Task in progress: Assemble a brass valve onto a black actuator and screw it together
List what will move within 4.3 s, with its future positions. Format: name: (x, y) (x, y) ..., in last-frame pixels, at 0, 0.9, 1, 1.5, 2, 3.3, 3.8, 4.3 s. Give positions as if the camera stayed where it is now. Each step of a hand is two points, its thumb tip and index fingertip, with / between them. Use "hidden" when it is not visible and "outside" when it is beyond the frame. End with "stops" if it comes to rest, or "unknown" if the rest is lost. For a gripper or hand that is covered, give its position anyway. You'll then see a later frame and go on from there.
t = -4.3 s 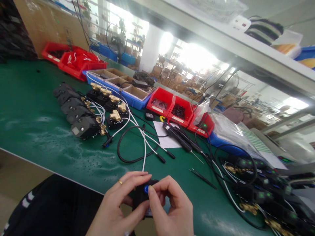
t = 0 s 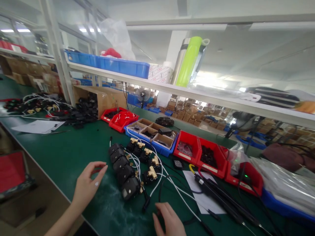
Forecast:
row of black actuators with brass valves: (124, 172) (124, 173) (124, 176) (131, 201) (137, 226) (186, 224) (186, 224) hidden
black cable: (160, 212) (160, 212) (160, 212) (160, 212) (160, 212) hidden (231, 191) (152, 157)
left hand: (108, 167)/(106, 165) (122, 149)/(120, 150) (121, 151)/(119, 151) (120, 168)/(116, 167) (123, 207)/(118, 193) (158, 218)/(156, 202) unknown
right hand: (157, 215)/(152, 207) (129, 197)/(135, 176) (131, 200)/(136, 177) (143, 229)/(142, 197) outside/(158, 224) unknown

